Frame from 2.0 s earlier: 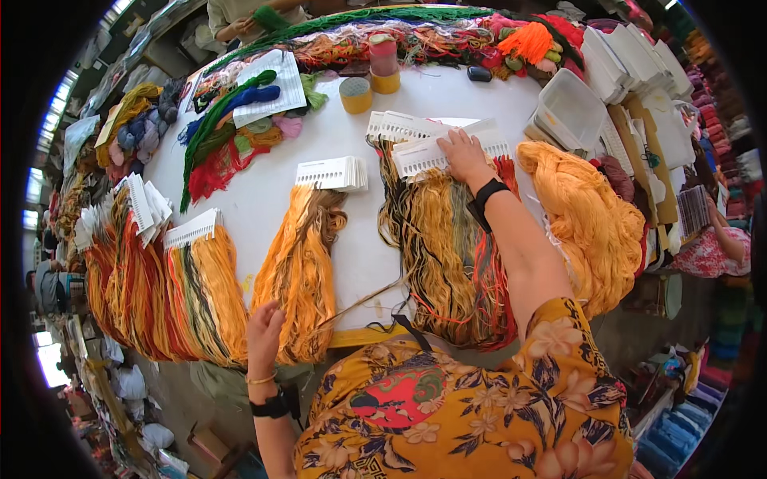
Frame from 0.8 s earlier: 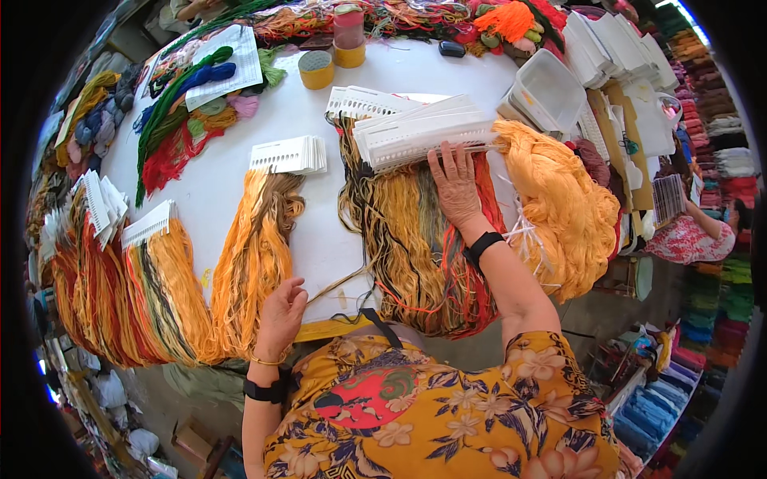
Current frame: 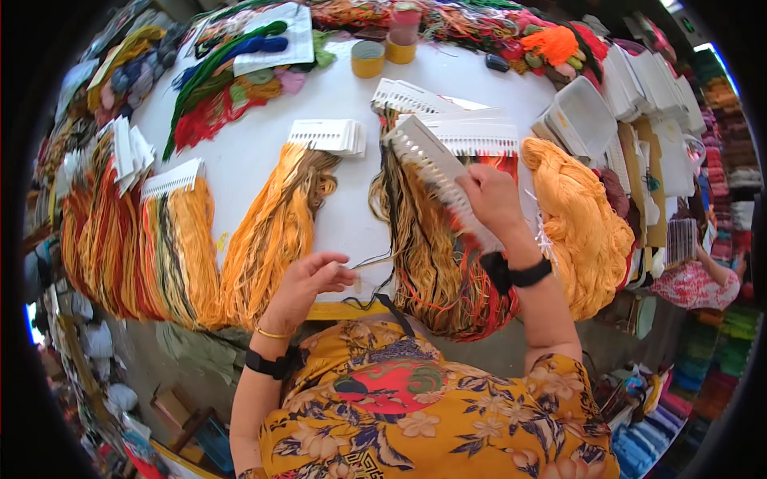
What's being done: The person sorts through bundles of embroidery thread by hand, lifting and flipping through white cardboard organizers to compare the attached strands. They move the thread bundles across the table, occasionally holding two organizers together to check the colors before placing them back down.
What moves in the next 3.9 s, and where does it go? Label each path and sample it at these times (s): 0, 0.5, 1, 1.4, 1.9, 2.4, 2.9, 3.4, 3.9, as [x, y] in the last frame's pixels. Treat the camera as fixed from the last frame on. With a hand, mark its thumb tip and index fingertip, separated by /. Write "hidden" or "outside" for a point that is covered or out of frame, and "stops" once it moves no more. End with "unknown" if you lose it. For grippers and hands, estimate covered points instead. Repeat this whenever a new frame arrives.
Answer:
long white organizer cards with red, gold and black threads: [437, 177] [370, 249] [384, 251] [318, 269] [187, 366] [227, 302] [232, 298] [233, 299] [255, 287]
short white organizer cards with orange and brown threads: [321, 135] [321, 135] [321, 135] [321, 135] [321, 135] [308, 136] [313, 135] [302, 146] [239, 255]
left hand: [336, 264]/[342, 258] [372, 232]/[377, 226] [346, 227]/[370, 222] [286, 238]/[301, 227] [155, 354]/[158, 343] [195, 291]/[200, 275] [203, 284]/[209, 269] [202, 289]/[206, 273] [220, 273]/[228, 253]
right hand: [461, 179]/[467, 182] [380, 280]/[380, 250] [411, 240]/[400, 244] [324, 258]/[317, 259] [327, 137]/[330, 112] [331, 146]/[324, 135] [333, 141]/[334, 133] [324, 158]/[316, 149] [254, 266]/[245, 250]

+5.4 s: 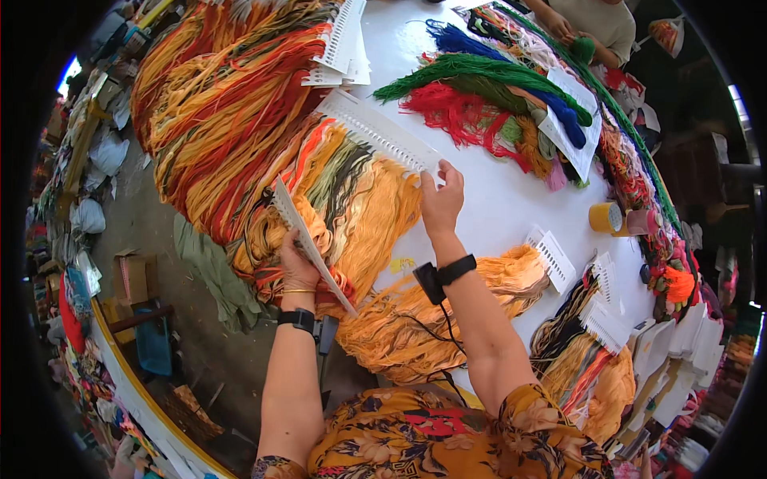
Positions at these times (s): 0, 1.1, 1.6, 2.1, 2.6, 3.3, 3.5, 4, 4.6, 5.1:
long white organizer cards with red, gold and black threads: [309, 245] [317, 236] [311, 307] [333, 398] outside hidden [312, 11] outside [323, 49] [326, 52]
long white organizer cards with orange, green and cream threads: [381, 134] [373, 144] [340, 261] [329, 343] [203, 396] hidden hidden hidden hidden hidden
left hand: [288, 226]/[299, 235] [304, 219]/[311, 224] [288, 266]/[302, 260] [285, 336]/[303, 318] [161, 423]/[160, 411] unknown
right hand: [426, 170]/[443, 165] [402, 163]/[414, 150] [407, 301]/[403, 291] [407, 388]/[398, 391] [410, 420]/[401, 399] [449, 230]/[468, 209] [445, 235]/[462, 211] stops

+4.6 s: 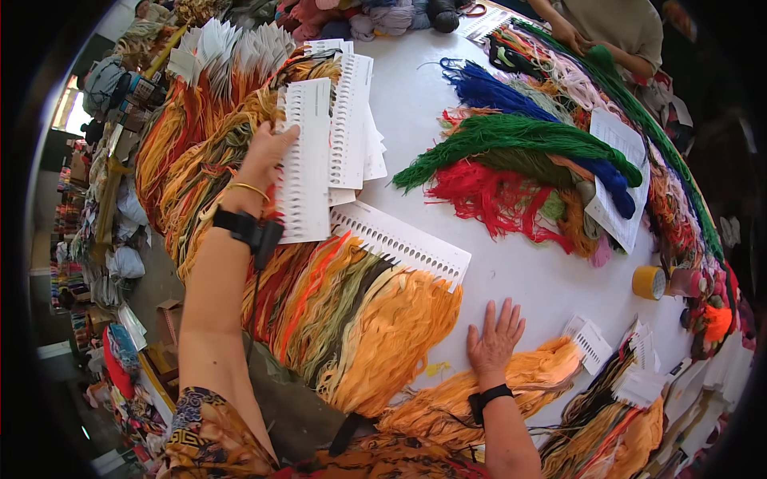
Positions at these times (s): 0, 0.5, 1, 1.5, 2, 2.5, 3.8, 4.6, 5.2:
long white organizer cards with red, gold, grey and black threads: hidden hidden [636, 384] [636, 384] [631, 390] [633, 400] [631, 392] [626, 407] outside
left hand: [300, 125]/[292, 124] [301, 121]/[282, 119] [258, 111]/[252, 110] [370, 393]/[370, 380] [452, 445]/[450, 435] [464, 453]/[461, 440] [455, 458]/[454, 448] [453, 462]/[452, 450] outside/[526, 476]

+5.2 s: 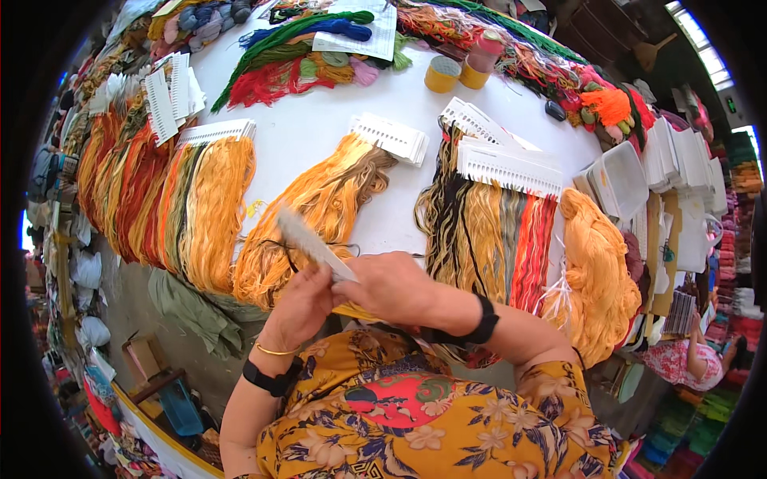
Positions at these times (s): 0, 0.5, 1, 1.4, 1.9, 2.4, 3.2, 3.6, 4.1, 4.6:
long white organizer cards with red, gold, grey and black threads: [319, 249] [234, 302] [256, 280] [259, 272] [259, 276] [276, 275] [264, 316] [264, 325] [244, 354] outside
short white organizer cards with orange and brown threads: [387, 137] [387, 137] [376, 132] [375, 136] [360, 159] [305, 240] [269, 286] [270, 294] [258, 346] hidden
left hand: [323, 264]/[344, 260] [207, 290]/[216, 268] [225, 264]/[239, 245] [229, 255]/[244, 236] [227, 259]/[240, 241] [246, 258]/[263, 236] [228, 294]/[242, 269] [229, 300]/[243, 274] [207, 324]/[221, 297] [133, 470]/[120, 457]
right hand: [340, 292]/[353, 280] [395, 154]/[406, 120] [394, 161]/[391, 134] [391, 162]/[383, 144] [383, 163]/[385, 166] [316, 254]/[340, 254] [279, 284]/[289, 282] [283, 291]/[295, 299] [275, 338]/[296, 337] [198, 350]/[207, 345]

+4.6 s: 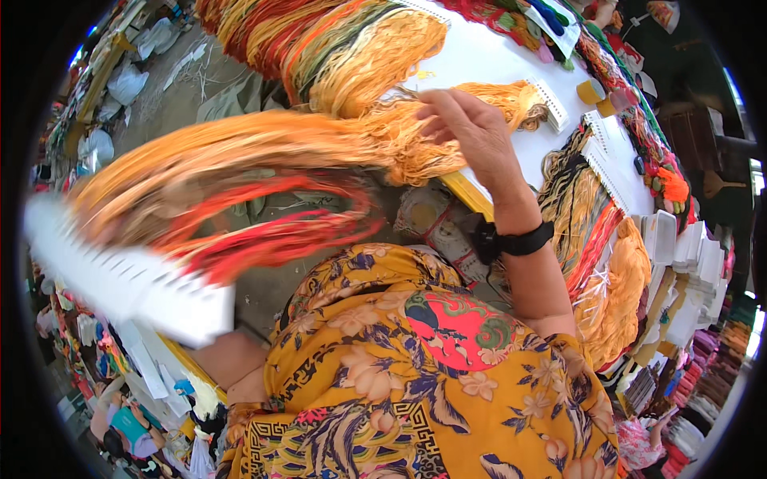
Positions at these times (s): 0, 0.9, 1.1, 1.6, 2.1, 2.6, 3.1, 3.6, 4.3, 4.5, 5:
long white organizer cards with red, gold, grey and black threads: [132, 278] [202, 183] [202, 156] [239, 43] [214, 53] [239, 38] [269, 22] [278, 20] [285, 22] [283, 25] [302, 24]
long white organizer cards with orange, green and cream threads: [410, 6] [410, 6] [410, 6] [410, 6] [410, 6] [400, 8] [414, 9] [416, 19] [401, 3] [400, 4] [385, 1]
left hand: [89, 233]/[88, 191] [194, 171]/[203, 146] [195, 147]/[206, 126] [225, 53]/[239, 44] [184, 41]/[200, 32] [216, 21]/[233, 13] [247, 6]/[265, 1] [257, 4]/outside [263, 5]/[282, 1] [262, 8]/[281, 5] [274, 13]/[291, 7]
right hand: [434, 98]/[420, 108] [204, 185]/[222, 118] [210, 162]/[224, 98] [234, 6]/outside [388, 8]/[396, 2] [415, 27]/[434, 22] [432, 36]/[445, 20] [434, 38]/[442, 40] [420, 25]/[417, 18] [420, 25]/[418, 23] [407, 7]/[410, 6]

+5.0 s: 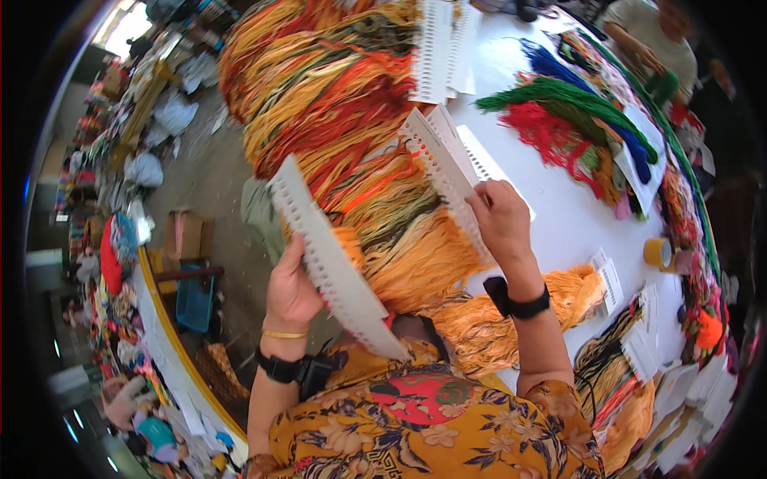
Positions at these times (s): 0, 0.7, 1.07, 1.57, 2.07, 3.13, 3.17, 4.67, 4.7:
long white organizer cards with red, gold, grey and black threads: [333, 263] [341, 255] [204, 273] [92, 152] [416, 12] [438, 23] stops
long white organizer cards with orange, green and cream threads: [446, 180] [372, 265] hidden hidden hidden hidden hidden hidden hidden
left hand: [294, 235]/[314, 222] [313, 233]/[331, 219] [174, 255]/[188, 230] unknown
right hand: [474, 198]/[479, 193] [378, 280]/[369, 254] [411, 198]/[416, 181] [451, 180]/[472, 163] [452, 188]/[473, 168] [455, 171]/[477, 156] [455, 172]/[475, 158] [552, 395]/[558, 389] [572, 391]/[572, 388]

